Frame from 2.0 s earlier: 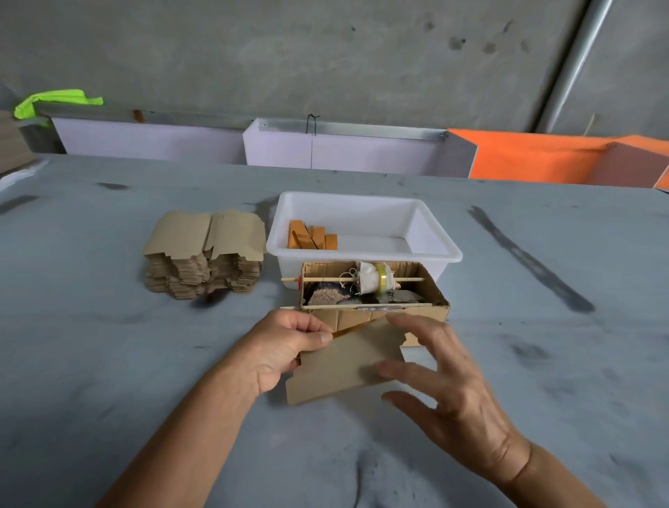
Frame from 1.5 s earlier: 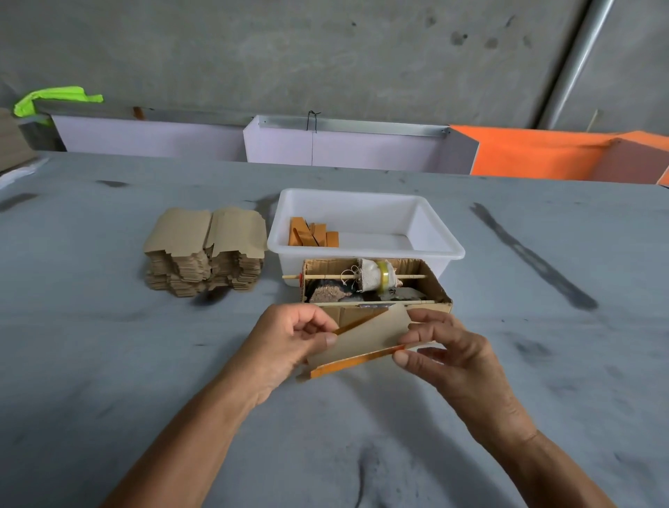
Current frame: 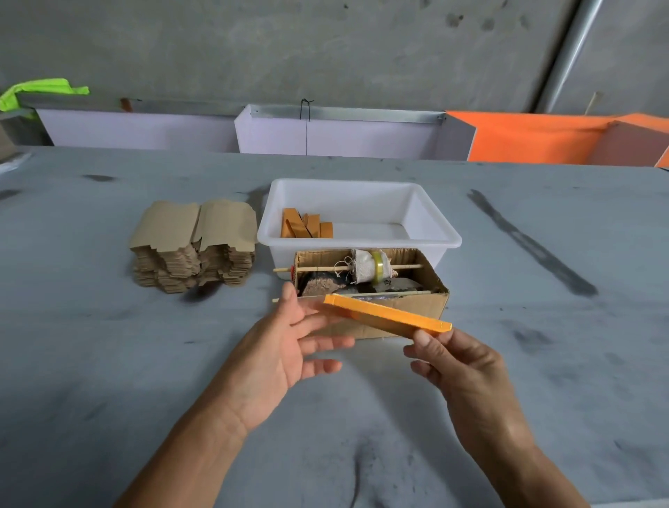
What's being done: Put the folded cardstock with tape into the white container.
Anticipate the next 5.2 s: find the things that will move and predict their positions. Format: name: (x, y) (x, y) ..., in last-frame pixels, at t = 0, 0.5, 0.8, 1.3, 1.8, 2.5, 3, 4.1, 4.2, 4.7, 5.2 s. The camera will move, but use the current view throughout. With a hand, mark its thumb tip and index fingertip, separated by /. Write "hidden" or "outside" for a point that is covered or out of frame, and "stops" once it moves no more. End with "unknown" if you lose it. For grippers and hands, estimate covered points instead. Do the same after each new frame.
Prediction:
gold foil cardstock box blank: (385, 316) (369, 319) (375, 318) (372, 326) (375, 333) (361, 357) (365, 359) (373, 370) (371, 371) (356, 389) (363, 366)
left hand: (301, 292)/(339, 302) (326, 308)/(332, 315) (340, 318)/(336, 317) (337, 329)/(335, 321) (343, 353)/(341, 328) (319, 329)/(319, 340) (329, 346)/(328, 361) (339, 363)/(356, 364) (347, 361)/(355, 342) (363, 382)/(369, 369) (365, 372)/(365, 352)
right hand: (415, 343)/(415, 357) (417, 320)/(411, 341) (425, 321)/(412, 339) (419, 333)/(414, 339) (415, 356)/(404, 362) (391, 393)/(392, 387) (413, 346)/(404, 367) (390, 333)/(399, 356) (392, 334)/(401, 351) (379, 347)/(384, 363) (379, 366)/(378, 334)

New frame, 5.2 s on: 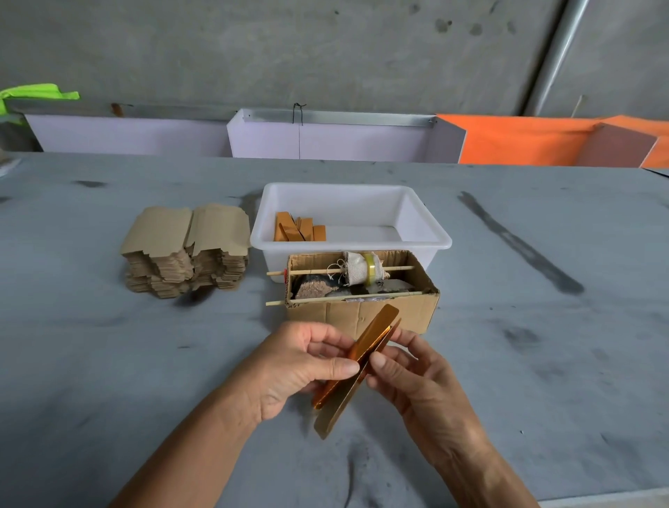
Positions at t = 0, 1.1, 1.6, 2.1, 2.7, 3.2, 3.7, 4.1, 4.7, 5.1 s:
gold foil cardstock box blank: (355, 367) (357, 370) (374, 343) (371, 349) (376, 344) (369, 362) (368, 356) (367, 360) (366, 359) (362, 368)
left hand: (358, 372)/(358, 353) (370, 391)/(364, 362) (358, 381)/(352, 340) (347, 365)/(346, 345) (351, 364)/(351, 352) (361, 361)/(354, 343) (362, 366)/(362, 357) (373, 374)/(373, 360) (357, 385)/(358, 355) (353, 391)/(357, 363)
right hand: (371, 366)/(370, 334) (387, 348)/(388, 352) (409, 335)/(411, 338) (402, 340)/(408, 349) (384, 340)/(376, 335) (374, 351)/(368, 353) (375, 362)/(366, 351) (375, 355)/(371, 357) (378, 357)/(392, 330) (396, 364)/(395, 367)

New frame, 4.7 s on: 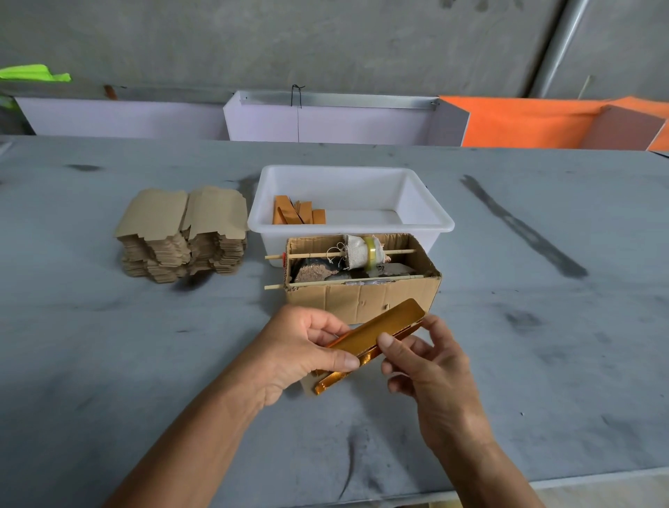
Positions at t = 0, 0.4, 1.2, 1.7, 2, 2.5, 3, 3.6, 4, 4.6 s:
gold foil cardstock box blank: (366, 342) (363, 351) (378, 331) (371, 340) (367, 343) (364, 348) (364, 357) (364, 359) (366, 353) (364, 347)
left hand: (357, 368)/(358, 338) (353, 374)/(357, 346) (334, 342)/(316, 319) (331, 337)/(327, 328) (328, 329)/(325, 325) (327, 346)/(320, 356) (338, 353)/(341, 331) (362, 367)/(360, 353) (363, 362)/(361, 347) (362, 362)/(360, 340)
right hand: (379, 340)/(393, 313) (397, 346)/(396, 350) (421, 343)/(418, 360) (410, 348)/(406, 369) (405, 348)/(402, 370) (392, 344)/(395, 359) (393, 347)/(395, 359) (393, 353)/(385, 350) (374, 357)/(374, 355) (372, 349)/(372, 352)

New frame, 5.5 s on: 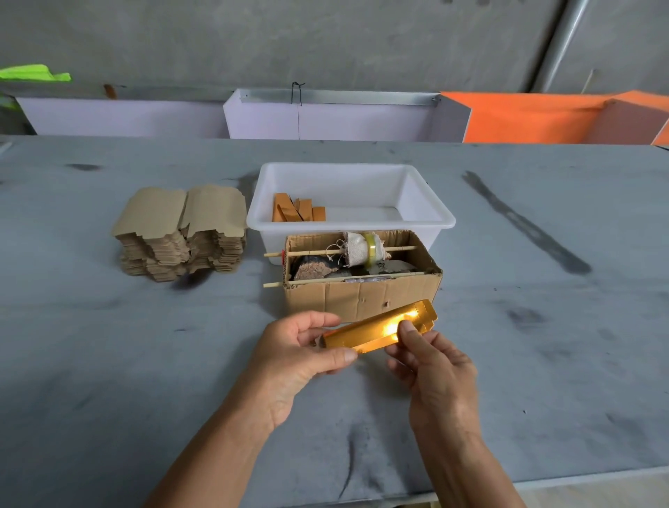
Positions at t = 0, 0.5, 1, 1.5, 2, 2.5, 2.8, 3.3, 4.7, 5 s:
gold foil cardstock box blank: (376, 330) (369, 325) (366, 322) (362, 320) (350, 324) (351, 320) (352, 324) (345, 322) (354, 332) (357, 339)
left hand: (352, 358)/(344, 321) (330, 331)/(318, 310) (337, 324)/(320, 287) (328, 320)/(318, 301) (332, 322)/(321, 314) (341, 325)/(326, 315) (344, 330)/(333, 316) (340, 328)/(326, 319) (331, 320)/(320, 319) (336, 322)/(327, 318)
right hand: (401, 321)/(407, 343) (392, 325)/(392, 329) (389, 324)/(388, 330) (385, 323)/(379, 330) (370, 326)/(367, 331) (363, 331)/(366, 328) (361, 339)/(365, 334) (356, 337)/(360, 331) (368, 325)/(367, 328) (373, 324)/(377, 334)

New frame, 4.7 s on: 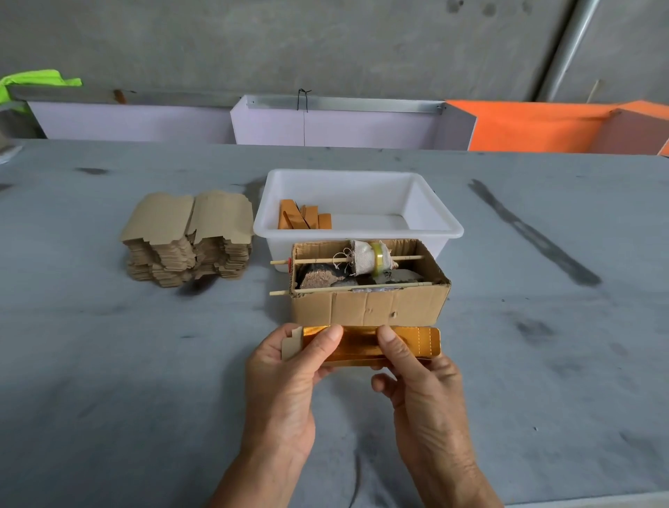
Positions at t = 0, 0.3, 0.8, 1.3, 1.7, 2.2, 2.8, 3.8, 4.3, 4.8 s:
gold foil cardstock box blank: (362, 345) (364, 351) (361, 332) (360, 331) (365, 333) (365, 337) (364, 341) (333, 336) (338, 324) (341, 322)
left hand: (338, 332)/(327, 331) (343, 333)/(333, 329) (331, 315)/(320, 320) (334, 313)/(323, 320) (348, 322)/(337, 322) (345, 352)/(334, 334) (318, 332)/(324, 344) (326, 342)/(320, 340) (334, 330)/(330, 335) (337, 327)/(333, 331)
right hand: (377, 337)/(375, 340) (381, 336)/(385, 346) (368, 362)/(373, 348) (370, 355)/(372, 352) (374, 348)/(372, 350) (377, 347)/(378, 351) (372, 350)/(381, 365) (419, 320)/(415, 328) (386, 282)/(405, 282) (392, 289)/(404, 281)

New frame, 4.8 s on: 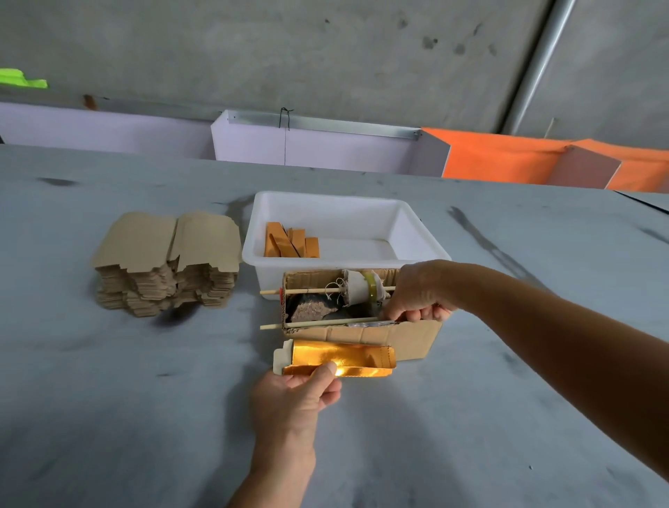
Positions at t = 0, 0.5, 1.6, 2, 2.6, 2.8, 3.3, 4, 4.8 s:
gold foil cardstock box blank: (337, 358) (336, 359) (350, 347) stops
left hand: (331, 363)/(329, 368) (331, 364)/(329, 368) (342, 351)/(341, 353) (343, 346)/(337, 349) (344, 346)/(333, 349) (345, 346)/(332, 350) (345, 347)/(333, 352) stops
right hand: (386, 321)/(400, 315) (391, 326)/(397, 311) (382, 314)/(391, 306) (380, 320)/(391, 313) (380, 332)/(396, 336) (379, 334)/(391, 338) (376, 340)/(386, 347) (376, 349)/(381, 356) (382, 341)/(384, 360)

